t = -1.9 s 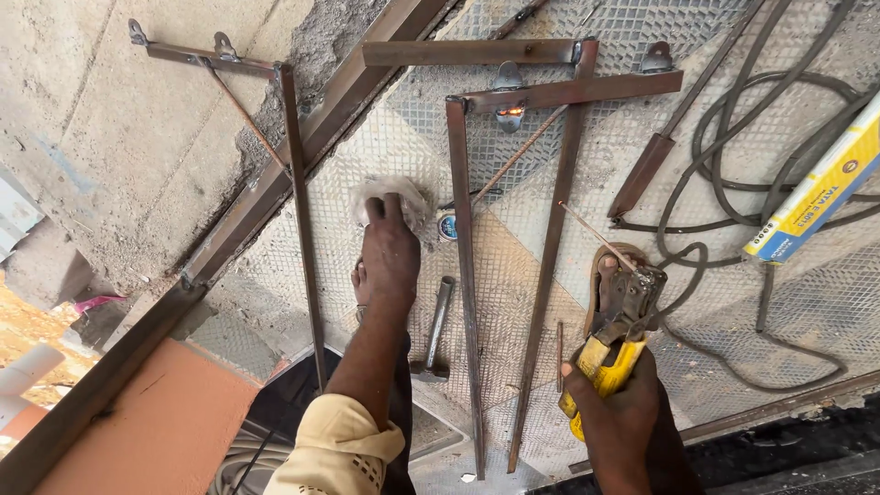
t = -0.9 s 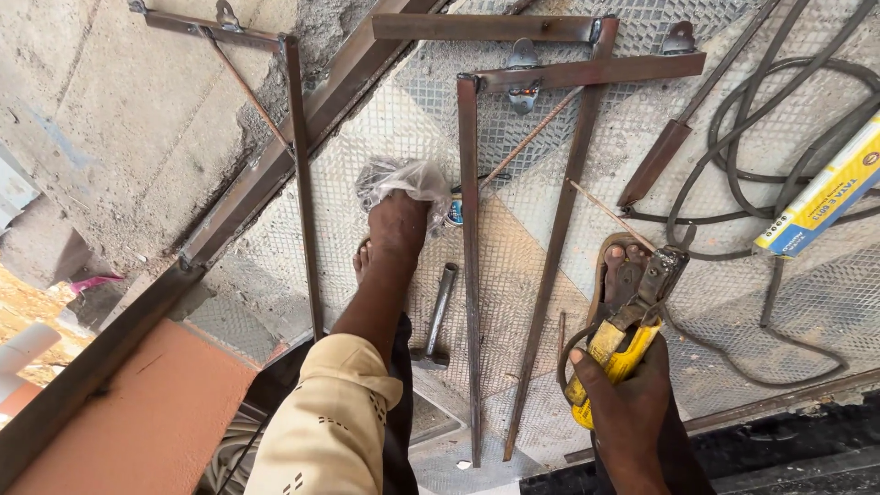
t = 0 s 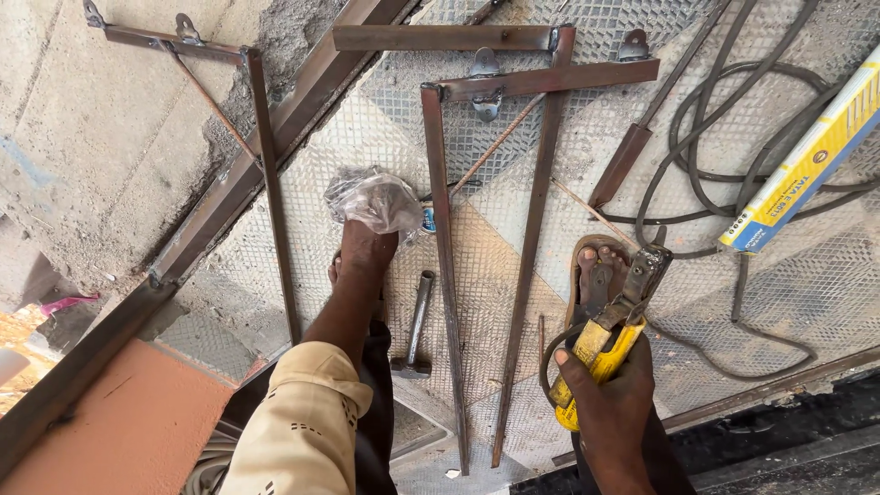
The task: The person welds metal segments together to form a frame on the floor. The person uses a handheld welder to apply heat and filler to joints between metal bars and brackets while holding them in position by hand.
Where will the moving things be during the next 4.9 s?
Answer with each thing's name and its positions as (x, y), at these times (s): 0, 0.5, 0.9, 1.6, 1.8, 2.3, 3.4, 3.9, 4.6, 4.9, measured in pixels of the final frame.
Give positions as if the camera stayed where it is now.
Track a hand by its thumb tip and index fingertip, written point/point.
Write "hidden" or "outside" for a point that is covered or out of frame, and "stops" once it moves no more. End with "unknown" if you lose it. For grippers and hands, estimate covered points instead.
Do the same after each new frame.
yellow electrode holder with welding rod: (613, 330) (619, 329) (617, 331) (697, 327) (724, 315) (764, 270) (754, 262) (733, 220) (718, 204) (713, 203)
small metal tab with a hole: hidden hidden hidden (484, 280) (564, 203) (614, 113) (616, 100) (619, 93) stops
left hand: (391, 212)/(384, 200) (392, 222)/(380, 209) (383, 235)/(369, 227) (482, 279)/(485, 280) (554, 212)/(555, 206) (613, 121)/(611, 128) (614, 113)/(608, 109) (618, 104)/(609, 100) stops
right hand: (561, 355)/(597, 325) (566, 355)/(601, 327) (567, 353)/(605, 326) (643, 335)/(682, 314) (666, 326)/(707, 306) (699, 287)/(743, 267) (694, 282)/(737, 261) (676, 237)/(722, 209) (662, 227)/(709, 198) (658, 226)/(704, 200)

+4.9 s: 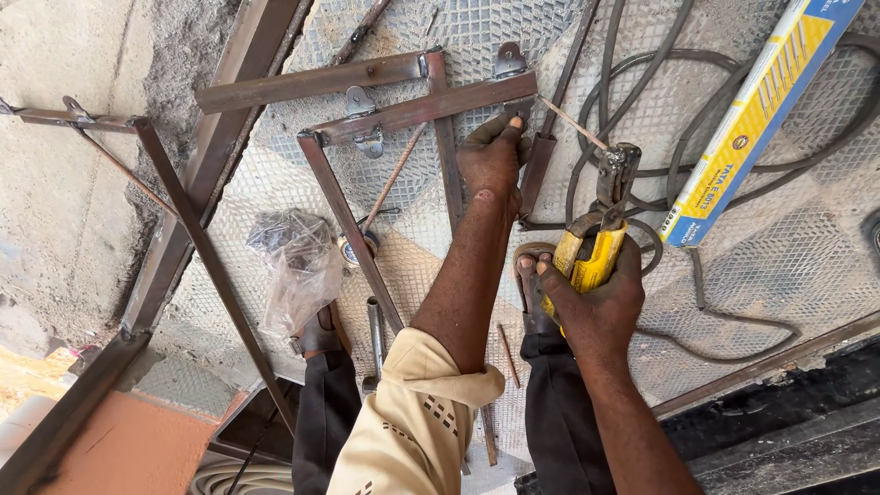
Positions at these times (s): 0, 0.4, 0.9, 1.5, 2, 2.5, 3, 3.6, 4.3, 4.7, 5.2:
yellow electrode holder with welding rod: (598, 235) (594, 233) (593, 233) (589, 226) (596, 228) (596, 223) (592, 227) (589, 226) (596, 233) (573, 238) (579, 228)
left hand: (518, 123)/(512, 117) (518, 128)/(514, 123) (520, 123)/(516, 118) (518, 122)/(514, 116) (517, 123)/(512, 116) (518, 120)/(513, 114) (520, 121)/(516, 115) (509, 185)/(511, 166) (487, 246)/(476, 221) (500, 419)/(498, 398) (500, 402)/(498, 383)
right hand: (545, 265)/(590, 232) (540, 265)/(588, 231) (540, 265)/(586, 231) (543, 264)/(611, 217) (546, 262)/(607, 219) (540, 260)/(604, 218) (541, 263)/(598, 220) (537, 263)/(594, 222) (548, 265)/(584, 229) (531, 259)/(566, 224) (533, 259)/(567, 226)

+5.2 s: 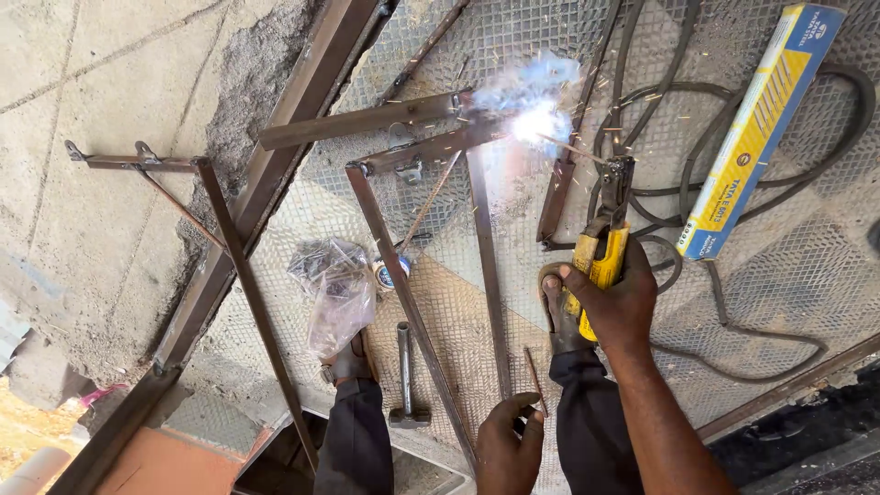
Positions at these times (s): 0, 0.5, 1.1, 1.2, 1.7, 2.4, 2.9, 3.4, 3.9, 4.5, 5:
yellow electrode holder with welding rod: (605, 239) (607, 239) (607, 236) (607, 236) (607, 235) (609, 232) (612, 231) (646, 247) (627, 391) (584, 381) (672, 411)
small metal tab with a hole: (546, 140) (546, 140) (546, 140) (546, 140) (546, 140) (546, 140) (546, 140) (546, 140) (546, 140) (546, 140) (582, 219)
L-shaped steel frame with diagonal brace: (388, 252) (388, 252) (388, 252) (388, 252) (388, 252) (388, 252) (388, 252) (388, 252) (388, 252) (405, 253) (418, 267)
left hand: (539, 413)/(534, 396) (542, 411)/(538, 393) (543, 408)/(537, 392) (543, 408)/(538, 392) (543, 408)/(537, 392) (543, 407)/(538, 392) (542, 405)/(537, 392) (526, 403)/(523, 388) (478, 403)/(475, 388) (442, 322)/(432, 323) (459, 337)/(455, 334)
right hand: (565, 269)/(594, 239) (567, 267)/(597, 238) (568, 266)/(597, 237) (568, 265)/(597, 236) (568, 262)/(597, 234) (569, 259)/(598, 226) (571, 258)/(601, 228) (590, 272)/(630, 243) (580, 412)/(628, 388) (544, 406)/(589, 371) (608, 406)/(664, 394)

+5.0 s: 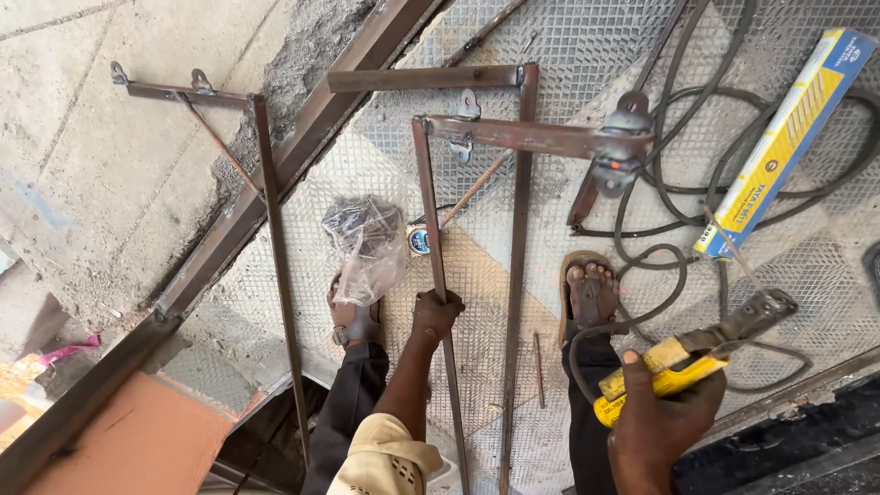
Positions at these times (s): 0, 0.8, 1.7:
yellow electrode holder with welding rod: (687, 357) (665, 344) (588, 297)
small metal tab with a hole: (615, 176) (290, 63) (306, 51)
L-shaped steel frame with diagonal brace: (433, 227) (507, 215) (490, 196)
left hand: (461, 306)/(457, 304) (515, 286)/(506, 288) (503, 347)/(479, 329)
right hand: (625, 353)/(680, 343) (609, 351)/(659, 334) (564, 326)/(579, 280)

